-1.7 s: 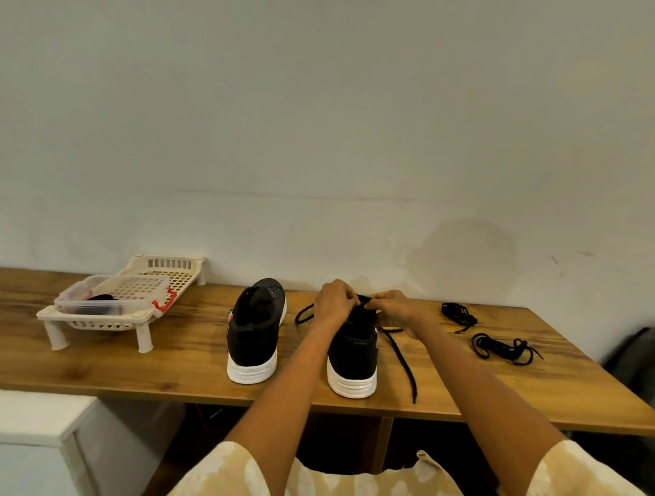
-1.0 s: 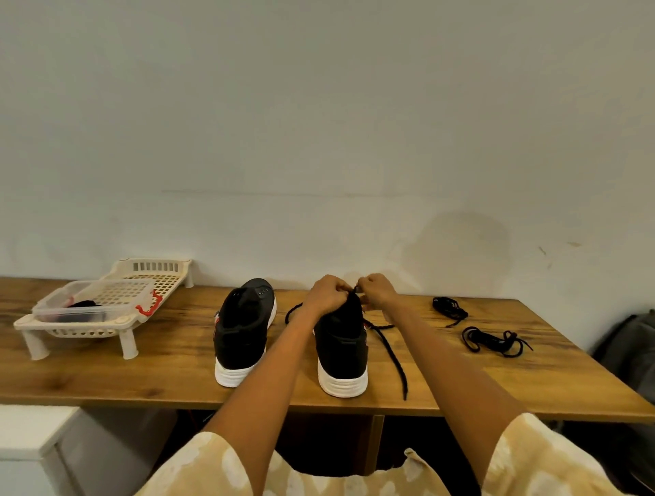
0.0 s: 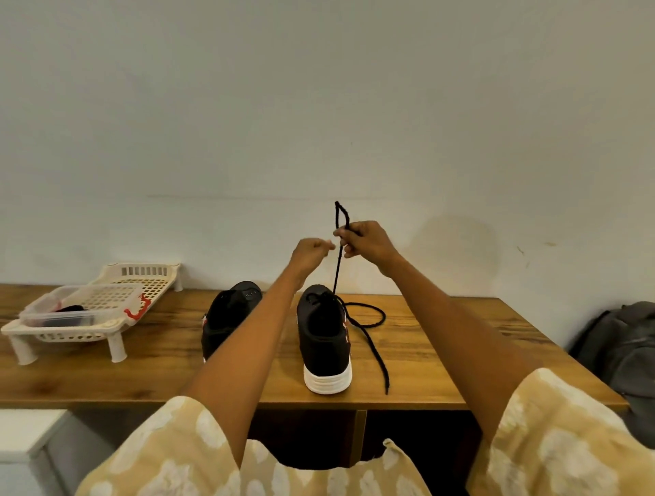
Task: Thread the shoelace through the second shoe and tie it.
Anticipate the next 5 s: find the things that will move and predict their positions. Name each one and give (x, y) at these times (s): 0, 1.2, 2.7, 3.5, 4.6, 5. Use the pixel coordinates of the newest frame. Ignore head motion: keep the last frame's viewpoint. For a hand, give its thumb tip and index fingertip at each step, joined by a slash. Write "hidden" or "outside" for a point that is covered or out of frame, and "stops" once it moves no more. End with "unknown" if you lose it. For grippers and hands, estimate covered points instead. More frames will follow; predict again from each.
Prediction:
black shoelace: (337, 281) (308, 301) (301, 287) (335, 305) (350, 293) (346, 303)
left hand: (330, 242)/(333, 248) (302, 305)/(307, 304) (277, 268)/(285, 269) (284, 304)/(290, 301) (336, 255)/(338, 260) (342, 275)/(341, 282)
right hand: (342, 231)/(336, 235) (309, 302)/(307, 297) (309, 206)/(308, 208) (364, 320)/(371, 327) (338, 272)/(341, 273) (333, 255)/(331, 271)

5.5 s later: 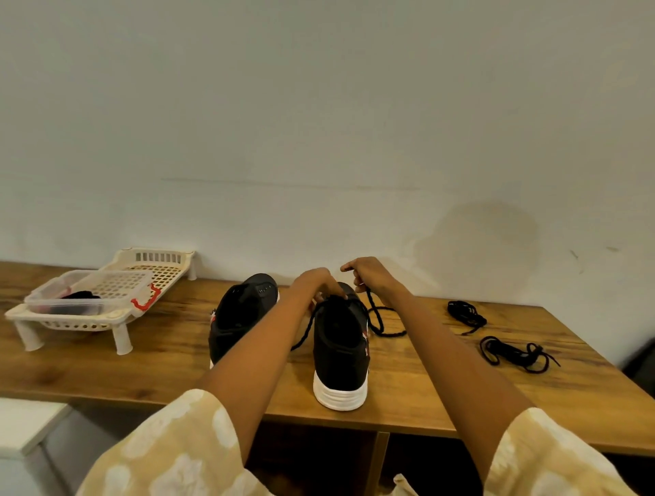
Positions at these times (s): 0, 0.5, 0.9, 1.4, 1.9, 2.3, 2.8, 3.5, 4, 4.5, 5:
black sneaker with white sole: (341, 350) (341, 350) (341, 350) (341, 350) (341, 350) (341, 350) (341, 350) (341, 350) (341, 350) (350, 351) (369, 347)
black shoelace: (370, 307) (328, 300) (327, 301) (326, 301) (326, 299) (322, 284) (322, 268) (310, 259) (310, 304) (300, 321) (300, 331)
left hand: (346, 296)/(329, 291) (316, 304)/(321, 305) (317, 304)/(320, 305) (325, 299)/(323, 303) (319, 299)/(325, 301) (306, 239)/(309, 238) (309, 224)/(314, 225) (268, 191)/(284, 194) (326, 261)/(321, 275) (333, 300)/(343, 299) (331, 299)/(333, 297)
right hand: (357, 265)/(342, 272) (339, 293)/(337, 292) (331, 299)/(335, 293) (334, 297)/(339, 290) (333, 295)/(333, 291) (320, 245)/(326, 253) (348, 202)/(347, 204) (306, 216)/(310, 216) (321, 274)/(328, 286) (358, 315)/(348, 299) (359, 291)/(361, 298)

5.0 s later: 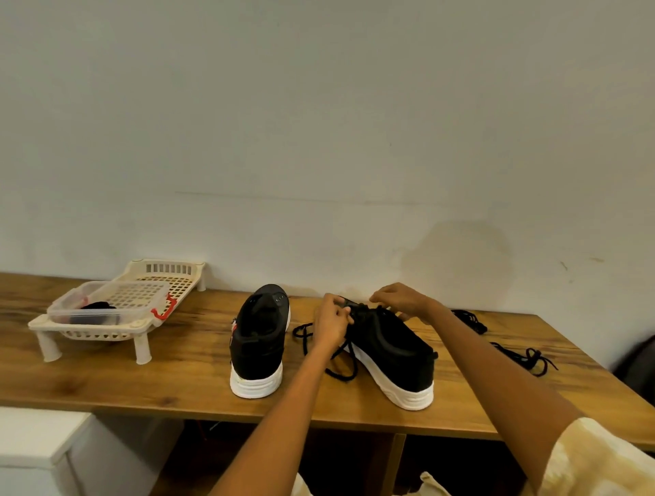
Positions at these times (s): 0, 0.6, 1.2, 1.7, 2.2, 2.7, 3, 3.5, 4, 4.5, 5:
black shoelace: (315, 340) (309, 338) (311, 338) (313, 339) (316, 339) (316, 339) (315, 338) (316, 339) (316, 338) (336, 350) (316, 335)
left hand: (344, 308)/(346, 306) (356, 311)/(357, 312) (350, 303)/(349, 304) (359, 308)/(361, 309) (364, 313)/(365, 315) (365, 315)/(370, 320) (358, 311)/(361, 318) (366, 313)/(369, 317) (370, 313)/(372, 316) (355, 306)/(354, 308) (374, 312)/(376, 314)
right hand: (371, 300)/(372, 307) (391, 308)/(376, 299) (370, 304)/(376, 317) (383, 314)/(383, 302) (383, 315)/(377, 305) (382, 316)/(367, 308) (380, 314)/(381, 306) (383, 316)/(389, 308) (382, 314)/(389, 310) (388, 320)/(372, 316) (383, 316)/(379, 311)

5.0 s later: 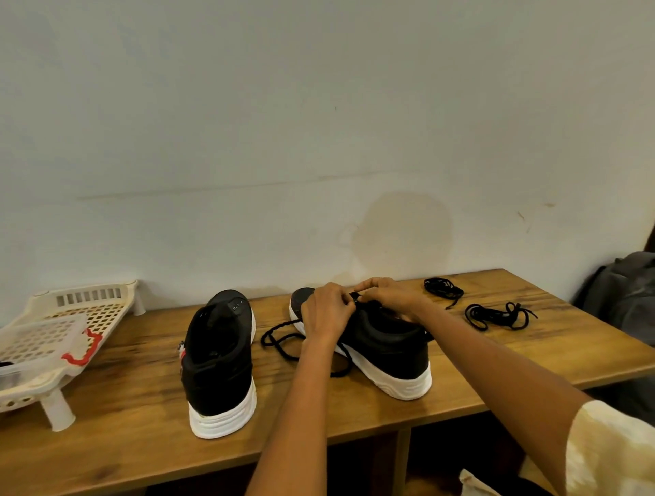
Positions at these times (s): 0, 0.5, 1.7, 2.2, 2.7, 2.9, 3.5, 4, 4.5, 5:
black sneaker with white sole: (379, 345) (377, 344) (343, 358) stops
black shoelace: (289, 339) (289, 340) (343, 293) (370, 242) (348, 251) (344, 250) (356, 291) (361, 314) (308, 312) (302, 316)
left hand: (349, 298)/(351, 300) (345, 300)/(348, 306) (322, 290)/(340, 297) (357, 281)/(350, 283) (357, 179)/(353, 185) (340, 167)/(340, 172) (332, 303)/(316, 309) (304, 306)/(302, 308) (299, 312)/(302, 309) (300, 312)/(306, 314)
right hand: (360, 301)/(354, 296) (362, 283)/(351, 289) (362, 274)/(357, 277) (422, 164)/(418, 161) (354, 229)/(344, 237) (343, 240)/(333, 243) (371, 228)/(363, 231) (340, 264)/(342, 269) (313, 301)/(311, 302) (315, 306)/(312, 302)

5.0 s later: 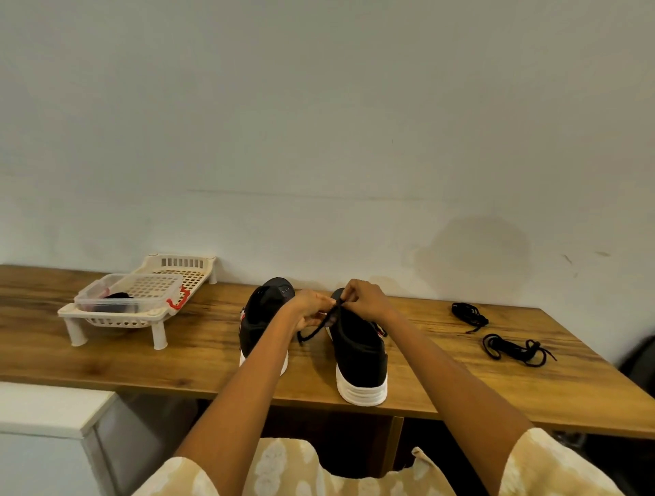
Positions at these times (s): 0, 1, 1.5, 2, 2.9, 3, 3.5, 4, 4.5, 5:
black shoelace: (334, 309) (334, 266) (313, 291) (336, 296) (308, 311) (308, 312) (360, 306) (378, 268) (373, 274) (370, 311)
left hand: (333, 306)/(337, 308) (329, 236)/(331, 238) (317, 236)/(320, 243) (349, 277)/(347, 276) (362, 303)/(362, 301) (362, 304)/(363, 302) (360, 306)/(361, 308) (375, 296)/(371, 294) (402, 218)/(399, 219) (338, 317)/(335, 320)
right hand: (345, 303)/(343, 300) (359, 192)/(354, 198) (345, 247)/(344, 252) (349, 277)/(347, 281) (374, 315)/(372, 314) (374, 314)/(373, 314) (371, 307)/(368, 315) (404, 211)/(397, 213) (375, 250)/(368, 253) (401, 299)/(395, 303)

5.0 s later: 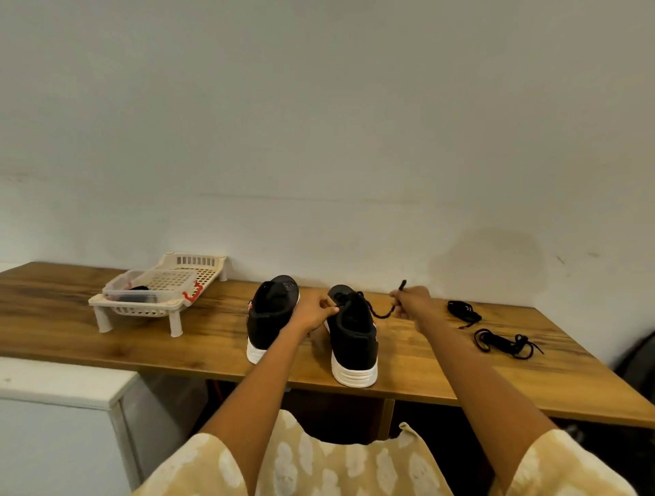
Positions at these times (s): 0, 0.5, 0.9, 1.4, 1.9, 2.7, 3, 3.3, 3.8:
black shoelace: (366, 305) (367, 309) (353, 298) (344, 297) stops
left hand: (337, 310)/(334, 312) (315, 288)/(325, 292) (326, 293)/(332, 291) (325, 286)/(326, 288) (337, 296)/(339, 295) (331, 293)/(333, 295) (335, 297)/(339, 297) stops
right hand: (396, 294)/(391, 298) (411, 324)/(411, 331) (370, 290)/(369, 290) (355, 297)/(356, 299) (354, 299)/(349, 299) (359, 293)/(366, 303) (355, 297)/(353, 304) stops

